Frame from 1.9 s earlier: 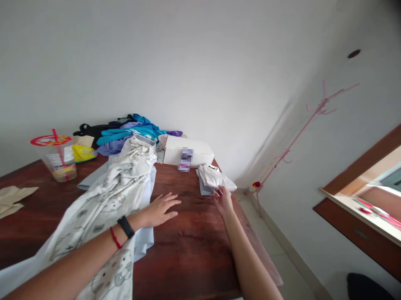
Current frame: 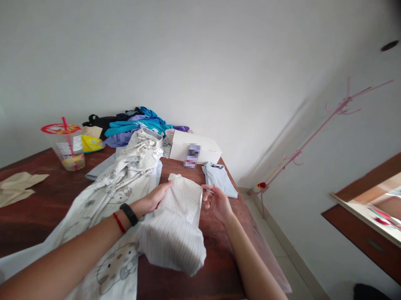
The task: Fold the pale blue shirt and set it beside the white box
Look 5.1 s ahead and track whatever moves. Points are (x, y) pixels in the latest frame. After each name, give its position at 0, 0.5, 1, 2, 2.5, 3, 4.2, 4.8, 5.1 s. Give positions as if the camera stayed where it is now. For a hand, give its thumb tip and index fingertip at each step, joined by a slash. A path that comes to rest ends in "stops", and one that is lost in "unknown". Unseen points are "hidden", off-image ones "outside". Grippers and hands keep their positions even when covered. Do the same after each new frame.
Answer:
white pinstriped shirt: (177, 225) (168, 238) (167, 238) (171, 241) (173, 236) (170, 236) (171, 240) (172, 230) (178, 234)
left hand: (176, 181)/(182, 191) (177, 181)/(182, 191) (176, 181)/(182, 192) (182, 188)/(186, 189) (177, 189)/(179, 194) unknown
right hand: (212, 184)/(203, 188) (198, 192)/(198, 197) (193, 201)/(192, 206) (202, 199)/(183, 204) (187, 208)/(180, 203) (189, 201)/(194, 188) (191, 199)/(199, 209) (239, 181)/(241, 194) (230, 181)/(230, 182)

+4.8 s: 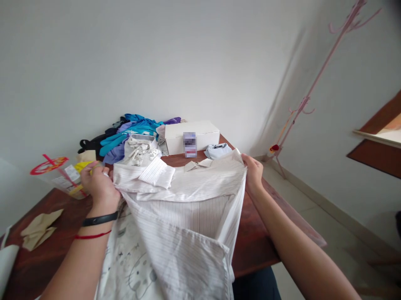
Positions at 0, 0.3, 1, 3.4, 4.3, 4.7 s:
white pinstriped shirt: (188, 223) (195, 225) (195, 227) (205, 221) (190, 243) (179, 263)
left hand: (106, 162)/(98, 164) (146, 169)/(148, 165) (169, 180)/(166, 186) (197, 212)/(201, 207) unknown
right hand: (241, 155)/(247, 167) (233, 158)/(234, 158) (201, 194)/(197, 190) unknown

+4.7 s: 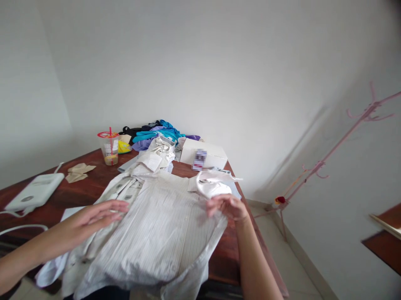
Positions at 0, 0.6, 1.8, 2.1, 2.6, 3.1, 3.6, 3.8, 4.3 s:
white pinstriped shirt: (162, 229) (162, 233) (168, 233) (175, 239) (164, 234) (166, 232) (170, 242) (171, 233) (173, 226)
left hand: (122, 206)/(128, 199) (176, 185)/(177, 179) (186, 177)/(185, 179) (180, 216)/(175, 214) (149, 166)/(148, 165) (150, 154)/(148, 151) (204, 232)/(211, 234) (184, 185)/(186, 180) (185, 181)/(182, 182)
right hand: (227, 205)/(212, 196) (213, 183)/(211, 184) (229, 184)/(225, 184) (221, 187)/(219, 188) (217, 188)/(221, 188) (214, 191)/(217, 184) (217, 184)/(210, 186) (212, 185)/(208, 187) (208, 183)/(202, 182)

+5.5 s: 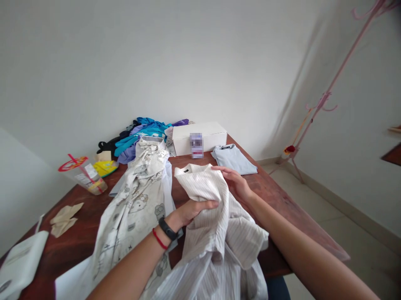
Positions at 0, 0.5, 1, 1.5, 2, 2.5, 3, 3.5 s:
white pinstriped shirt: (213, 233) (166, 216) (87, 185) (143, 209) (146, 220) (149, 219) (146, 224) (146, 217)
right hand: (222, 173)/(213, 169) (217, 175)/(215, 178) (212, 182)/(211, 185) (211, 182)/(209, 185) (211, 182)/(210, 185) (210, 182)/(210, 185) (209, 184)/(209, 187) (199, 143)/(205, 138)

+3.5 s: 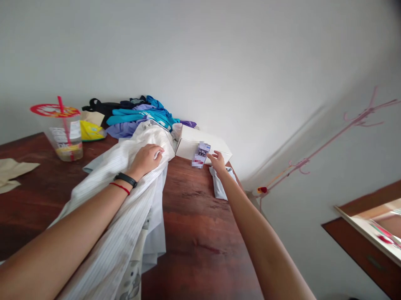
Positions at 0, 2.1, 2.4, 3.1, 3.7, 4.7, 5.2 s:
right hand: (208, 154)/(213, 151) (205, 147)/(205, 154) (206, 147)/(206, 154) (213, 191)/(222, 181) (218, 193)/(218, 199) (204, 148)/(206, 154) (204, 148)/(204, 154)

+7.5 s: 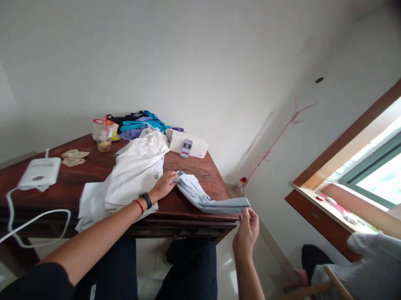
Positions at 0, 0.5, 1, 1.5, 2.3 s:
pale blue shirt: (202, 197) (187, 190) (179, 207) (169, 190) (172, 184)
left hand: (178, 181)/(180, 180) (178, 162)/(179, 161) (171, 170)/(174, 170) (159, 158)/(156, 158) (149, 151)/(144, 150)
right hand: (246, 212)/(246, 209) (212, 207)/(212, 202) (206, 199)/(198, 204) (208, 187)/(210, 190) (216, 181)/(215, 181)

